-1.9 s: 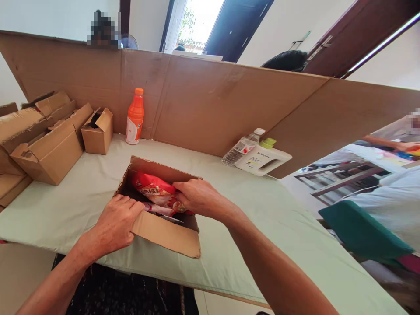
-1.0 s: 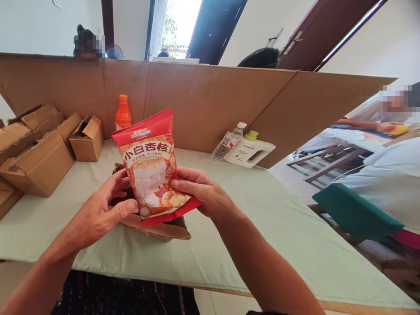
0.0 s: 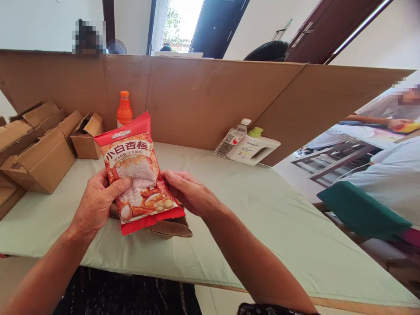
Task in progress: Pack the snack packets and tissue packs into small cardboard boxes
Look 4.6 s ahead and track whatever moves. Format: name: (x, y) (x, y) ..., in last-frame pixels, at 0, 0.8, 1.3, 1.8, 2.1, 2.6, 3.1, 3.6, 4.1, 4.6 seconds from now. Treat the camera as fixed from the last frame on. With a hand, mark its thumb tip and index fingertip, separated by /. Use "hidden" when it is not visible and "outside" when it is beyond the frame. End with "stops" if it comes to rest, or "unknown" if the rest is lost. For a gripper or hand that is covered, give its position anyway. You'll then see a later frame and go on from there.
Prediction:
red snack packet: (136, 175) (143, 178) (189, 147) (172, 156) (173, 158) (150, 174) (137, 192) (147, 197) stops
small cardboard box: (159, 225) (159, 225) (159, 225) (147, 207) (146, 208) (146, 212) (148, 206) (145, 207) (148, 201) (150, 197)
left hand: (136, 179)/(129, 167) (136, 179)/(134, 176) (137, 191)/(135, 181) (135, 226)/(145, 213) (125, 226)/(149, 211) (119, 226)/(152, 213) (122, 226)/(144, 217) (125, 225)/(149, 215) (110, 216)/(116, 207) (114, 210)/(119, 200)
right hand: (163, 172)/(146, 188) (144, 191)/(140, 176) (186, 155)/(188, 148) (166, 172)/(169, 162) (168, 173)/(170, 163) (165, 187)/(162, 176) (151, 197)/(152, 196) (168, 194)/(165, 199) (169, 195)/(160, 190) (181, 181)/(177, 168)

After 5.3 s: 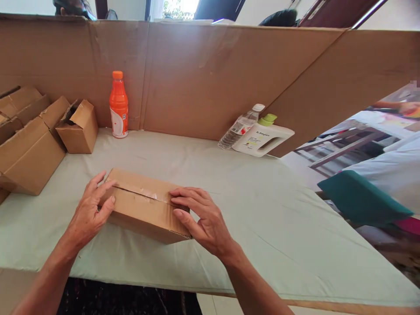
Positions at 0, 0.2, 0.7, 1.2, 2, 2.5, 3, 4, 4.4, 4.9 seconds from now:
small cardboard box: (146, 206) (145, 205) (128, 205) (57, 178) (44, 174) stops
left hand: (111, 196)/(115, 181) (112, 197)/(118, 186) (104, 215)/(106, 195) (59, 201)/(44, 189) (79, 214)/(81, 201) (109, 193)/(108, 184) (107, 194)/(108, 187) outside outside outside
right hand: (176, 208)/(169, 203) (181, 234)/(171, 204) (169, 215)/(161, 193) (98, 171)/(100, 154) (83, 195)/(81, 184) (107, 173)/(104, 161) (93, 168)/(91, 155) (97, 176)/(96, 171) (97, 176)/(96, 172) (99, 186)/(97, 186)

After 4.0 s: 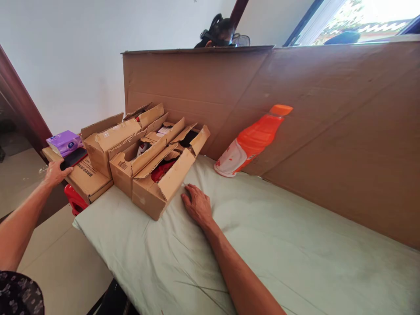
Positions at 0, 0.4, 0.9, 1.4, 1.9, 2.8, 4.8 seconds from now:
smartphone in red case: (73, 158) (73, 171) (90, 202) (150, 254) (152, 262) (155, 259) (74, 173)
left hand: (73, 162)/(68, 159) (74, 180)/(67, 179) (86, 222)/(80, 217) (147, 282)/(137, 252) (140, 244)/(143, 243) (142, 244)/(143, 242) (71, 150)/(73, 151)
right hand: (184, 194)/(183, 187) (184, 195)/(182, 189) (194, 213)/(187, 210) (152, 274)/(144, 256) (162, 283)/(153, 254) (169, 274)/(162, 248) (175, 272)/(160, 261)

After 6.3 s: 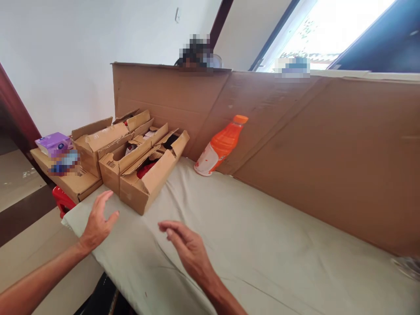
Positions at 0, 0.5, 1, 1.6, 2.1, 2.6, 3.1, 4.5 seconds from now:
red snack packet: (146, 168) (146, 168) (146, 168) (150, 177) (146, 173) (218, 152) (214, 168) (214, 168)
pink and white packet: hidden hidden (155, 175) (156, 175) (157, 175) (234, 172) (228, 181) (228, 181)
white packet with brown squares: hidden hidden hidden hidden hidden hidden (163, 177) (157, 186)
left hand: (116, 212)/(113, 194) (127, 208)/(120, 191) (126, 208)/(121, 191) (152, 200)/(151, 185) (147, 197)/(147, 190) (148, 196)/(143, 181) (148, 200)/(145, 187) (148, 200)/(145, 187)
right hand: (166, 227)/(157, 226) (167, 175)/(151, 171) (168, 176)/(160, 178) (157, 176)/(148, 172) (153, 162)/(153, 165) (262, 144)/(248, 148) (218, 148)/(208, 151) (165, 184)/(158, 188)

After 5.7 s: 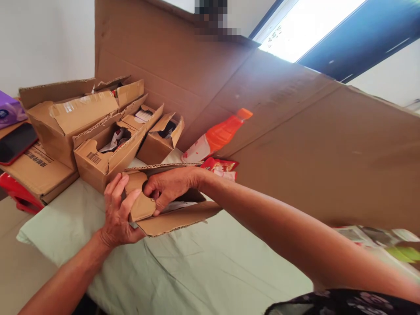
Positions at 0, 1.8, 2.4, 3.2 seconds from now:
small cardboard box: (167, 201) (144, 180) (140, 178) (154, 189)
white packet with brown squares: (178, 206) (259, 183) (231, 192) (231, 192)
left hand: (154, 225)/(141, 191) (146, 202)/(138, 188) (141, 199)/(141, 189) unknown
right hand: (150, 225)/(158, 209) (274, 174)/(262, 178) (180, 129)/(166, 129) (177, 133)/(165, 132)

